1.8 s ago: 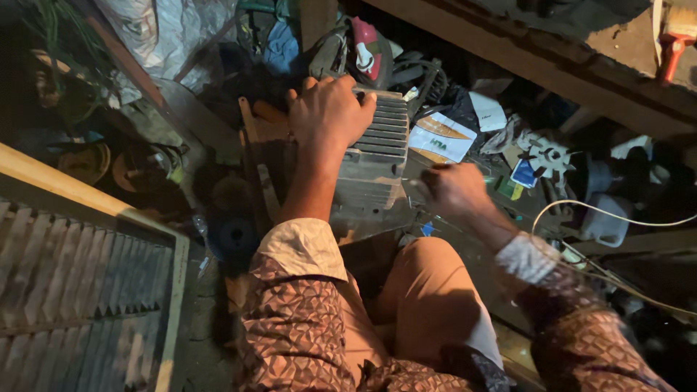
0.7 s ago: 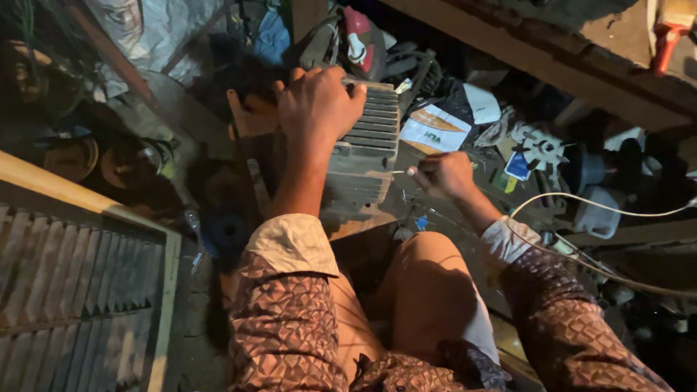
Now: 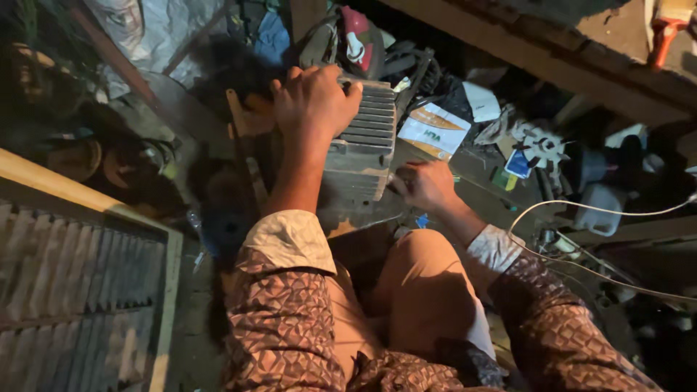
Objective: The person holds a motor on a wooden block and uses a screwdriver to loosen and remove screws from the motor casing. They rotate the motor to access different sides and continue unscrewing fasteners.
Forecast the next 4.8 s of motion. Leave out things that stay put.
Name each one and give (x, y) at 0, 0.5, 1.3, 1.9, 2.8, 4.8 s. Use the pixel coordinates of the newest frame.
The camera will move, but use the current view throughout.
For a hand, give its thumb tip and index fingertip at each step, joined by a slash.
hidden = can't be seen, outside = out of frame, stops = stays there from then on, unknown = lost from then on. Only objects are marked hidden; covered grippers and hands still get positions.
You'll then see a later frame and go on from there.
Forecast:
right hand: (394, 180)/(406, 181) (413, 176)/(429, 180) (414, 182)/(430, 190) (395, 177)/(410, 182) (382, 181)/(393, 178) unknown

